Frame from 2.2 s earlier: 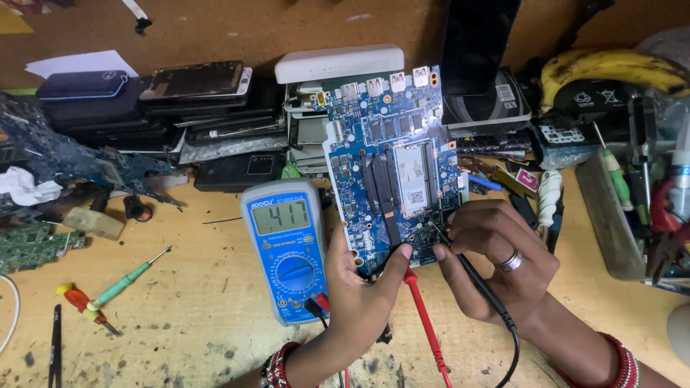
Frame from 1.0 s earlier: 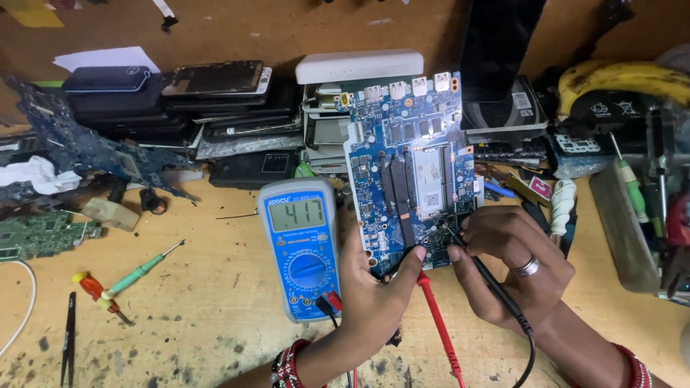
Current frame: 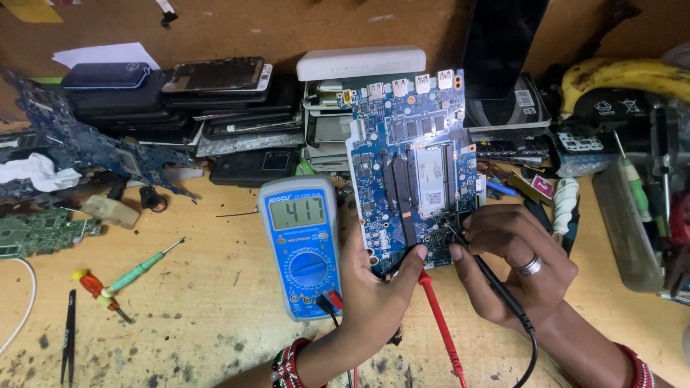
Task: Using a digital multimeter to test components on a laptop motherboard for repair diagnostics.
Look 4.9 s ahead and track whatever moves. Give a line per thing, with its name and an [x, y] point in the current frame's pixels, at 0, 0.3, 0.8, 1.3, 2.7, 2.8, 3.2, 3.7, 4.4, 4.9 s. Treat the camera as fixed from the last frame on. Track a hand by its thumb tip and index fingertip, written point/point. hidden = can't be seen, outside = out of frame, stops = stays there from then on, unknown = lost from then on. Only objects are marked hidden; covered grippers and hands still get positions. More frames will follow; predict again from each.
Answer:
black multimeter probe: [493, 280] [492, 280] [493, 279] [496, 278] [510, 270] [510, 271] [514, 254] [506, 261] [503, 275] [502, 275]
left hand: [420, 244]/[387, 204] [420, 244]/[393, 207] [419, 245]/[388, 207] [421, 244]/[385, 199] [422, 244]/[396, 209] [421, 246]/[390, 209] [420, 247]/[381, 203] [420, 244]/[378, 197] [416, 249]/[355, 209] [418, 248]/[369, 205]
right hand: [456, 247]/[469, 248] [456, 248]/[467, 246] [457, 245]/[469, 247] [458, 246]/[467, 245] [477, 229]/[493, 235] [478, 228]/[496, 231] [491, 208]/[503, 219] [471, 229]/[489, 229] [466, 244]/[483, 249] [466, 245]/[481, 247]

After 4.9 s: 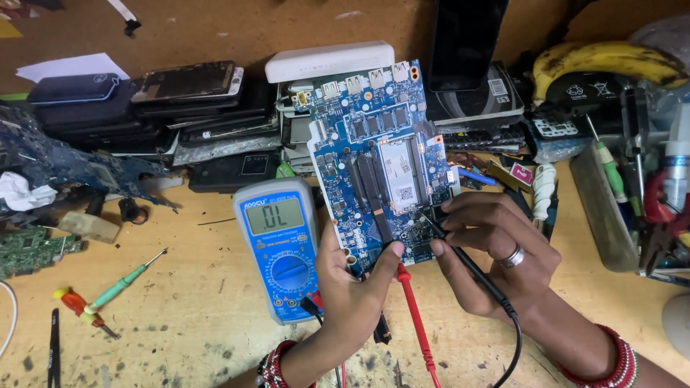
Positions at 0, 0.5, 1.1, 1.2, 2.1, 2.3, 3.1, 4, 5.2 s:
black multimeter probe: [472, 268] [473, 269] [473, 269] [472, 269] [495, 251] stops
left hand: [395, 245]/[346, 205] [396, 246]/[346, 205] [396, 244]/[348, 202] [395, 244]/[347, 203] [398, 245]/[359, 204] [397, 245]/[354, 205] [395, 247]/[344, 205] [397, 243]/[363, 205] [397, 246]/[355, 206]
right hand: [436, 241]/[452, 242] [435, 242]/[452, 244] [434, 242]/[452, 245] [434, 242]/[450, 245] [463, 212]/[477, 218] stops

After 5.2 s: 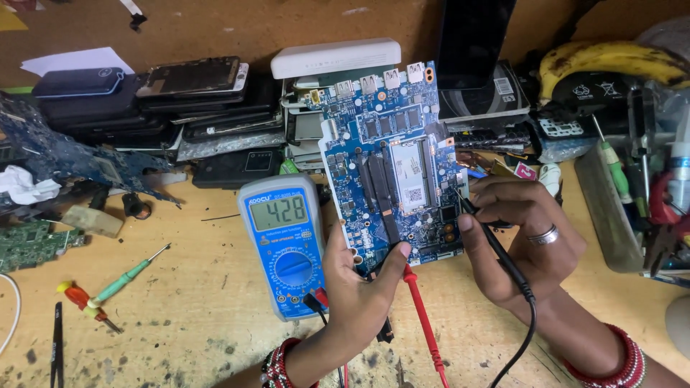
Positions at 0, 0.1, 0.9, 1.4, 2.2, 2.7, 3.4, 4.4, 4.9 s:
blue laptop motherboard: [392, 170] [392, 169] [392, 170] [396, 173] [399, 175] [400, 175] [409, 184] [424, 189] [457, 205]
black multimeter probe: [499, 249] [499, 249] [498, 250] [500, 252] [507, 243] [534, 215] [587, 213] [570, 223] [535, 220]
red multimeter probe: [424, 316] [424, 316] [424, 316] [425, 318] [426, 320] [422, 323] [423, 326] [426, 335] [447, 342]
left hand: [402, 246]/[360, 205] [401, 248]/[349, 210] [403, 244]/[371, 207] [403, 239]/[360, 191] [403, 242]/[365, 199] [403, 243]/[374, 203] [412, 256]/[384, 214] [413, 260]/[399, 231] [438, 268]/[425, 241]
right hand: [469, 212]/[484, 217] [468, 212]/[483, 217] [467, 213]/[482, 218] [467, 214]/[481, 217] [476, 204]/[498, 209] [502, 177]/[524, 185] [554, 205]/[553, 192] [542, 186]/[564, 182] [510, 195]/[520, 194]

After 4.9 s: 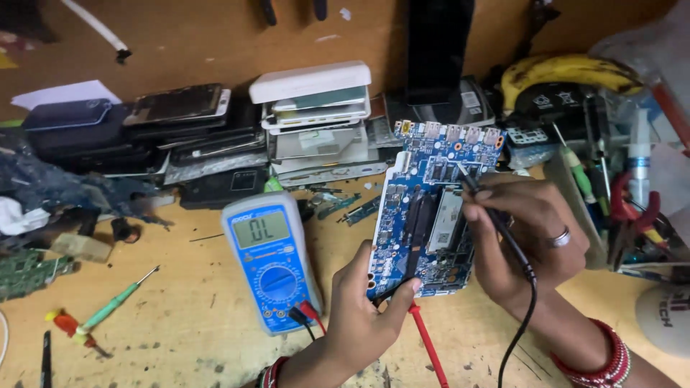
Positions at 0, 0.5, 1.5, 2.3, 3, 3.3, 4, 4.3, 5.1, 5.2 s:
blue laptop motherboard: [432, 213] [450, 223] [451, 224] [446, 221] stops
black multimeter probe: [498, 224] [511, 241] [506, 237] [509, 238] [508, 233] [511, 238] [508, 231] stops
left hand: [417, 275]/[405, 250] [427, 290]/[413, 263] [426, 291]/[418, 258] [426, 289]/[415, 261] [425, 290]/[416, 260] [424, 287]/[410, 278] [424, 289]/[409, 280] [424, 290]/[415, 266] [425, 291]/[418, 264] [425, 290]/[414, 278]
right hand: [473, 202]/[484, 201] [498, 235]/[518, 224] [495, 229]/[500, 223] [496, 225]/[507, 224] [497, 216]/[502, 216] [497, 218]/[509, 219] [498, 222]/[507, 220] [499, 224]/[507, 220] [495, 217]/[504, 215] [494, 218]/[504, 219]

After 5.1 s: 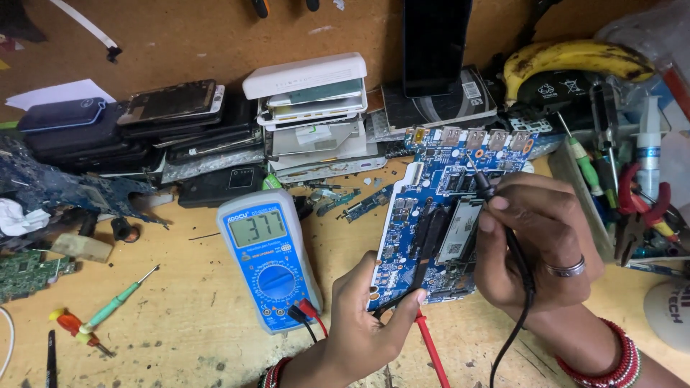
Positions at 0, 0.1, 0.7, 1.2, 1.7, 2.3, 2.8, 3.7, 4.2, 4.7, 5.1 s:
blue laptop motherboard: [444, 218] [444, 218] [445, 217] [460, 225] [461, 225] [461, 224] [460, 223] [448, 211] stops
black multimeter probe: [506, 230] [505, 230] [559, 209] [609, 214] [605, 212] [599, 213] [595, 214] [564, 210] [474, 258] [469, 258] [469, 256]
left hand: [422, 291]/[415, 263] [423, 290]/[412, 277] [423, 289]/[412, 264] [432, 296]/[418, 264] [433, 296]/[419, 268] [433, 296]/[421, 267] [432, 296]/[421, 265] [426, 285]/[414, 270] stops
right hand: [494, 215]/[503, 213] [493, 216]/[503, 216] [545, 210]/[548, 180] [611, 222]/[580, 190] [606, 223]/[579, 187] [596, 217]/[563, 188] [591, 215]/[559, 189] [547, 208]/[529, 182] [438, 242]/[457, 240] stops

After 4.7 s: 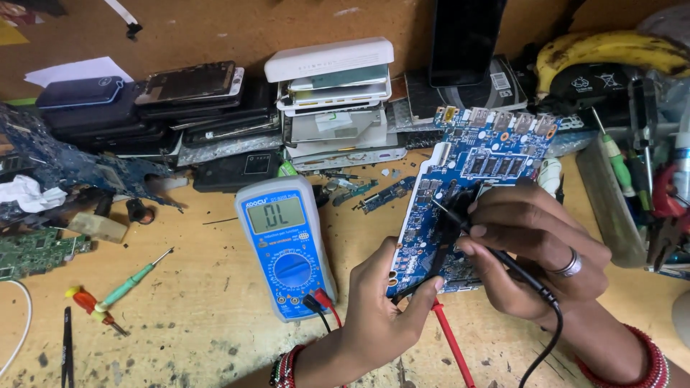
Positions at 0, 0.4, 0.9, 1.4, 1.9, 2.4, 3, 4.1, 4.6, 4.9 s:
blue laptop motherboard: [468, 203] [467, 202] [470, 202] [469, 202] [466, 202] [456, 198] [406, 181] [399, 172] stops
black multimeter probe: [496, 253] [497, 251] [499, 253] [498, 252] [497, 253] [486, 251] [504, 226] [504, 220] [498, 220] [498, 218]
red multimeter probe: [454, 344] [453, 343] [453, 343] [453, 343] [454, 342] [452, 338] [433, 323] [428, 319] stops
left hand: [439, 274]/[429, 257] [440, 275]/[428, 262] [440, 276]/[428, 260] [439, 275]/[431, 257] [439, 275]/[427, 257] [435, 266]/[423, 251] [407, 248]/[369, 205] [421, 255]/[351, 204] [419, 252]/[365, 204] [418, 253]/[355, 205]
right hand: [457, 240]/[479, 238] [460, 237]/[479, 235] [463, 240]/[487, 241] [460, 237]/[483, 240] [457, 237]/[482, 240] [451, 240]/[465, 230] [478, 204]/[486, 193] [479, 194]/[481, 175] [475, 195]/[477, 178] [472, 194]/[475, 176]

